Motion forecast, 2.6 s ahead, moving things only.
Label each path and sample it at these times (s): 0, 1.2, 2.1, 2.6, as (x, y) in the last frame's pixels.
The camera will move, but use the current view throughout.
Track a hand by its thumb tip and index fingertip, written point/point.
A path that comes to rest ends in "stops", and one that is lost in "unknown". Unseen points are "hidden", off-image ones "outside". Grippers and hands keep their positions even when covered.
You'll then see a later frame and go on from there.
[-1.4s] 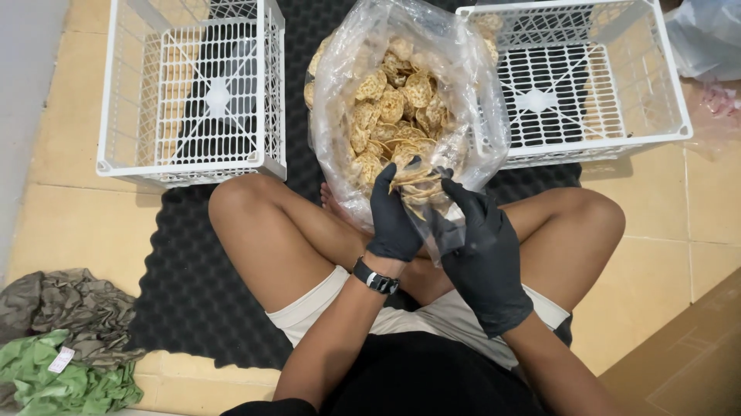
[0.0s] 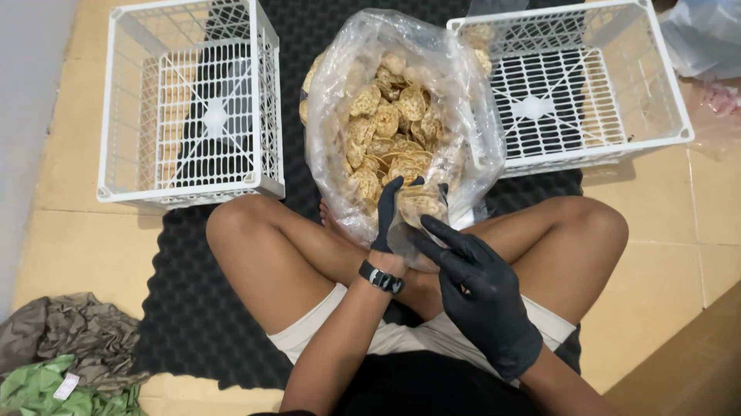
small clear plastic pouch of chips: (419, 213) (385, 199) (397, 195) (400, 190)
round tempeh chip: hidden hidden (478, 202) (425, 229)
left hand: (405, 177)/(418, 185) (362, 171)/(386, 169) (368, 169)/(405, 161) (370, 164)/(397, 157)
right hand: (460, 268)/(415, 231) (392, 149)/(382, 146) (504, 205)/(512, 204) (448, 243)/(438, 242)

